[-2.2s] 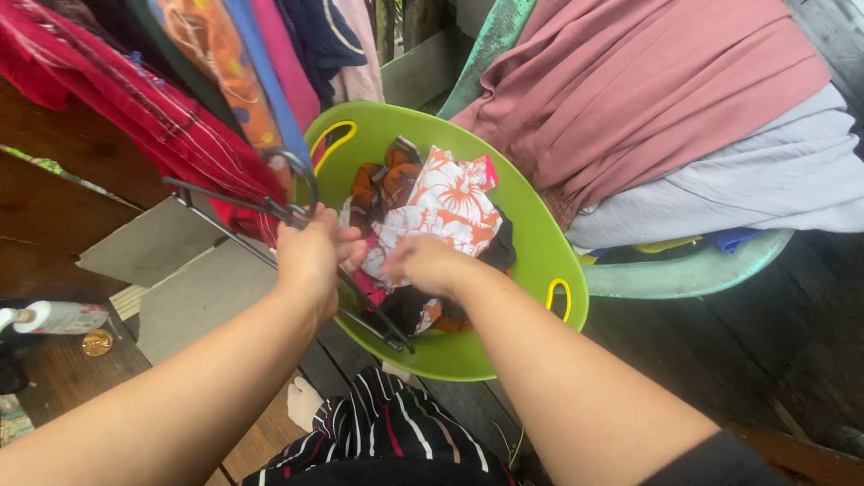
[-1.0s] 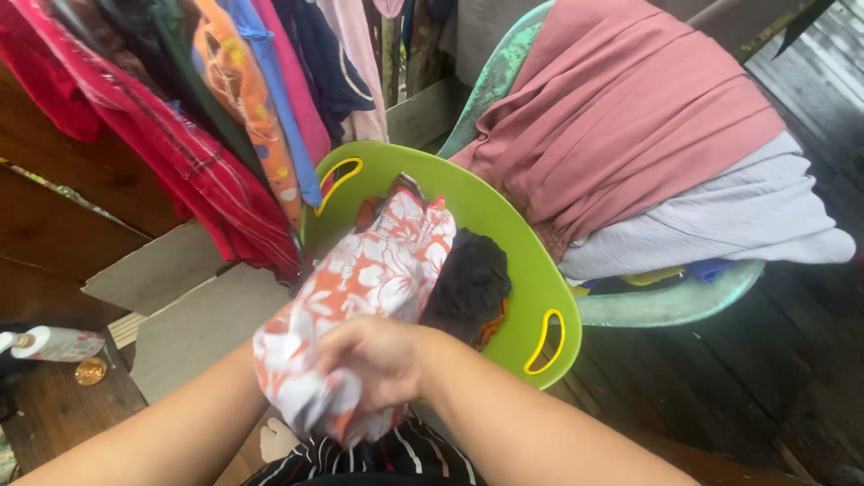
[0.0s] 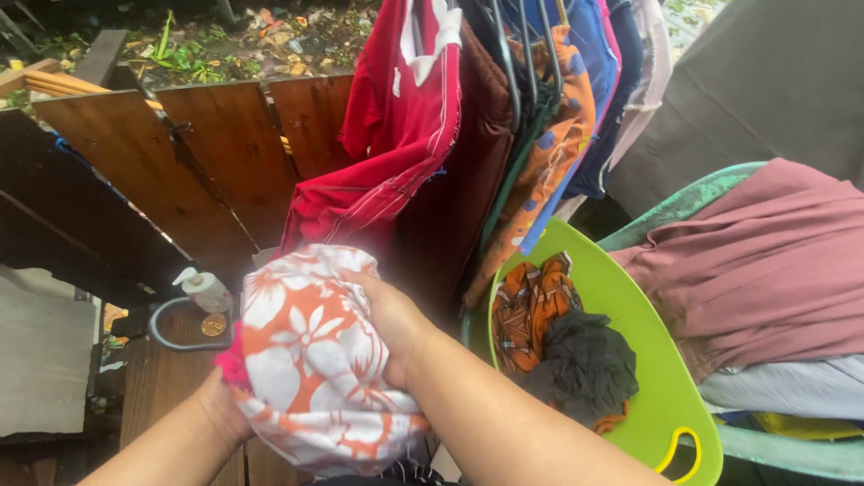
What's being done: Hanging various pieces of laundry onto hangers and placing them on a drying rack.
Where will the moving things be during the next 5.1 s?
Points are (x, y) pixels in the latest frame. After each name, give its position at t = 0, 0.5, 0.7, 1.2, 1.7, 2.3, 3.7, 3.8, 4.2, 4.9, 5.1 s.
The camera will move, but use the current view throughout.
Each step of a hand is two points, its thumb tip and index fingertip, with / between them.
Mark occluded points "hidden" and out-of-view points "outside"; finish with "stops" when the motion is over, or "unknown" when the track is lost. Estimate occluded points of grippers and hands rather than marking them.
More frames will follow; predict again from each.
orange and white floral shorts with pink waistband: (317, 358) (285, 349) (264, 323) (239, 322) (302, 296) (252, 282) (324, 295) (334, 293) (276, 288) (305, 305) (299, 290)
black plastic hanger: (250, 344) (210, 315) (190, 304) (183, 285) (226, 286) (172, 261) (225, 302) (221, 305) (200, 304) (190, 275) (165, 276)
left hand: (274, 315)/(311, 313) (241, 308)/(273, 304) (228, 297)/(265, 304) (267, 275)/(302, 288) (219, 256)/(265, 260) (222, 240)/(266, 234) (252, 259)/(272, 263) (236, 253)/(263, 260) (236, 258)/(248, 264) (222, 230)/(230, 241) (204, 242)/(209, 237)
right hand: (335, 278)/(297, 301) (263, 307)/(277, 274) (291, 251)/(268, 255) (291, 232)/(269, 196) (356, 189)/(307, 205) (382, 140)/(306, 162) (263, 305)/(264, 246) (222, 320)/(239, 252) (233, 320)/(228, 288) (361, 226)/(355, 184) (383, 203)/(383, 193)

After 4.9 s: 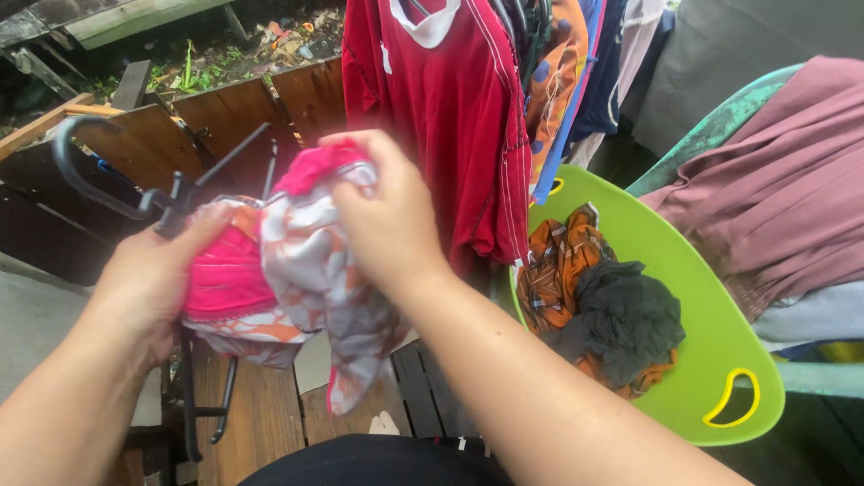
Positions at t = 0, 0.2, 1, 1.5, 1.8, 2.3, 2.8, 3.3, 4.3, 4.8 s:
orange and white floral shorts with pink waistband: (297, 270) (290, 255) (292, 261) (294, 298) (300, 286) (308, 301) (319, 278) (313, 272) (318, 300) (287, 326)
black plastic hanger: (196, 257) (172, 259) (118, 285) (111, 295) (125, 288) (179, 298) (131, 248) (158, 200) (234, 245) (212, 246)
left hand: (217, 211)/(230, 223) (201, 223)/(210, 221) (132, 229)/(139, 238) (120, 251)/(115, 248) (151, 272)/(154, 244) (212, 268)/(224, 281) (187, 262)/(176, 244) (154, 212)/(195, 239) (191, 218)/(224, 235) (168, 221)/(213, 236)
right hand: (337, 185)/(324, 144) (356, 160)/(357, 151) (416, 155)/(411, 150) (426, 246)/(411, 234) (410, 212)/(418, 209) (421, 168)/(417, 165) (446, 184)/(461, 145) (457, 177)/(441, 170) (435, 179)/(435, 174) (420, 173)/(419, 169)

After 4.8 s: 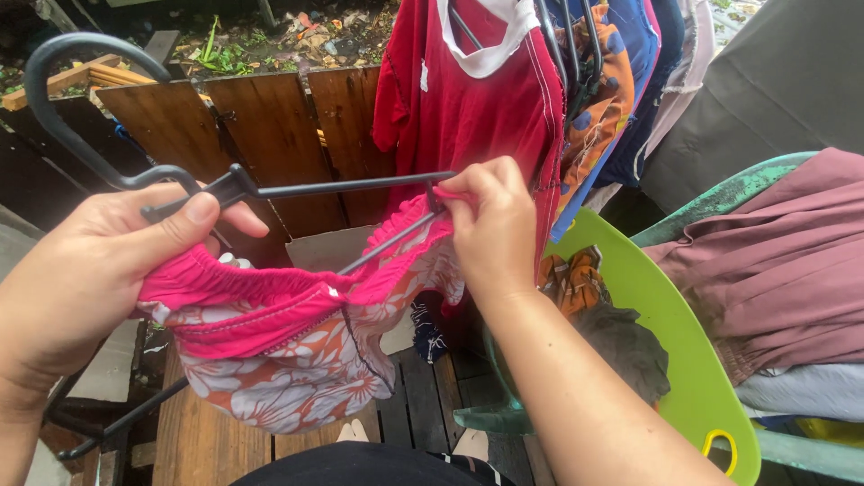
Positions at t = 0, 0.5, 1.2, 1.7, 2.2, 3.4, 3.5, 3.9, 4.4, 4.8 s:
orange and white floral shorts with pink waistband: (304, 324) (340, 328) (345, 323) (333, 344) (368, 323) (345, 281) (345, 277) (303, 275) (298, 269) (294, 260)
black plastic hanger: (243, 236) (269, 250) (271, 253) (265, 260) (260, 302) (308, 147) (315, 153) (336, 145) (331, 129) (320, 138)
left hand: (206, 206)/(243, 225) (240, 218)/(277, 235) (157, 185)/(275, 255) (214, 331)/(242, 319) (282, 372)/(290, 339) (221, 311)/(233, 252) (215, 294)/(233, 261) (152, 212)/(169, 212) (84, 168)/(111, 161) (116, 177)/(54, 158)
right hand: (451, 192)/(451, 188) (462, 202)/(475, 157) (452, 196)/(454, 186) (458, 187)/(461, 179) (441, 158)/(438, 146) (495, 172)/(498, 173) (500, 179)/(502, 180) (506, 183)/(512, 188) (511, 176)/(517, 180) (501, 179)/(512, 184)

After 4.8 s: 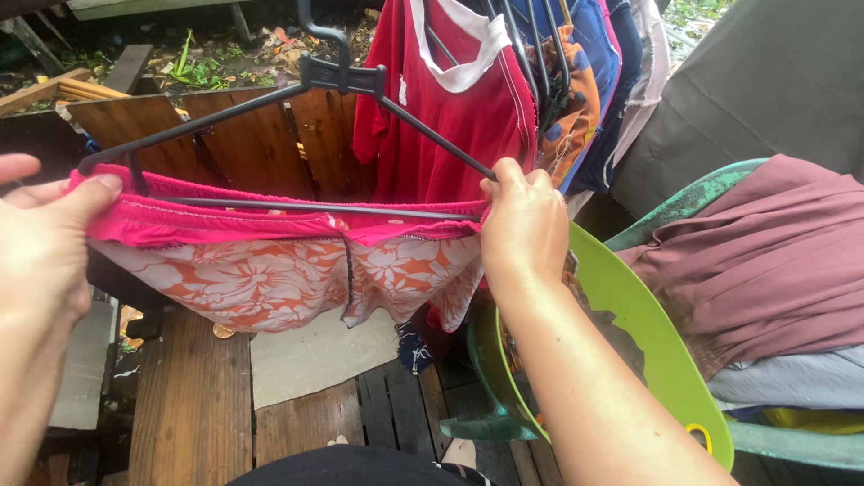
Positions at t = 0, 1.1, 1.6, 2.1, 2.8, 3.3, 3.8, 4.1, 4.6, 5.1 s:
orange and white floral shorts with pink waistband: (290, 259) (302, 268) (282, 265) (291, 279) (301, 259) (303, 281) (310, 281) (296, 283) (310, 299) (296, 297)
black plastic hanger: (317, 142) (280, 152) (279, 149) (292, 150) (318, 136) (302, 159) (308, 165) (302, 150) (275, 196) (240, 160)
left hand: (111, 179)/(48, 159) (140, 247)/(96, 204) (77, 202)/(64, 199) (69, 207)/(76, 199) (91, 209)/(86, 200) (107, 213)/(133, 206) (118, 236)/(133, 198) (78, 210)/(96, 160) (187, 235)/(176, 255) (141, 183)/(172, 212)
right hand: (489, 182)/(500, 186) (447, 180)/(460, 182) (458, 178)/(467, 180) (474, 177)/(481, 180) (488, 171)/(493, 174) (475, 171)/(488, 176) (482, 174)/(492, 180) (481, 168)/(488, 175) (448, 177)/(461, 163) (448, 160)/(499, 156)

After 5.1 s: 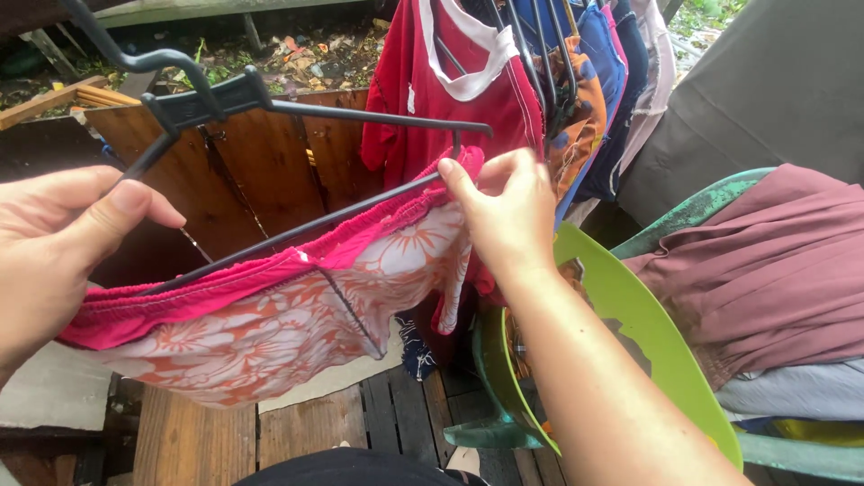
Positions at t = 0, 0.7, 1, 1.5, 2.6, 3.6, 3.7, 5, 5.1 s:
orange and white floral shorts with pink waistband: (297, 304) (290, 314) (324, 291) (306, 305) (347, 219) (335, 282) (327, 295) (304, 238) (306, 231)
black plastic hanger: (243, 169) (264, 170) (257, 149) (251, 162) (283, 87) (300, 136) (306, 136) (270, 149) (269, 149)
left hand: (146, 192)/(176, 221) (166, 194)/(191, 220) (141, 182)/(186, 219) (144, 186)/(172, 224) (212, 86)/(278, 86) (278, 137)/(313, 127) (284, 143)/(319, 132) (266, 142)/(292, 131) (265, 140)/(291, 130)
right hand: (447, 168)/(497, 164) (460, 176)/(469, 178) (506, 144)/(510, 139) (503, 154)/(494, 149) (142, 351)/(199, 228) (251, 285)/(258, 273) (256, 283)/(265, 277) (277, 297)/(289, 285) (274, 312)/(286, 290)

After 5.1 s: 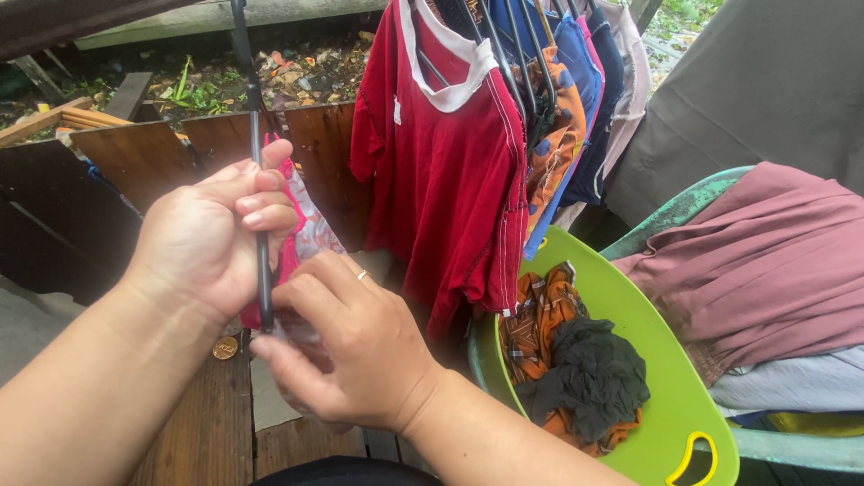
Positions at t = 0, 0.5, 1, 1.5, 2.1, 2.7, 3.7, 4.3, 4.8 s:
orange and white floral shorts with pink waistband: (300, 250) (322, 287) (318, 288) (303, 265) (307, 225) (319, 207) (441, 206) (432, 183) (414, 170)
black plastic hanger: (259, 169) (258, 179) (255, 124) (255, 156) (256, 141) (281, 126) (456, 46) (454, 48) (432, 80)
left hand: (256, 161)/(281, 149) (308, 205)/(309, 185) (281, 128)/(288, 104) (272, 182)/(263, 166) (305, 239)/(307, 204) (355, 209)/(338, 203) (472, 143)/(438, 52) (472, 147)/(439, 59) (444, 259)/(425, 177)
right hand: (271, 335)/(283, 312) (342, 311)/(368, 281) (301, 259)/(307, 231) (295, 282)/(303, 257) (292, 266)/(299, 256) (358, 216)/(348, 221) (463, 165)/(449, 159) (464, 164)/(445, 165) (455, 249)/(480, 210)

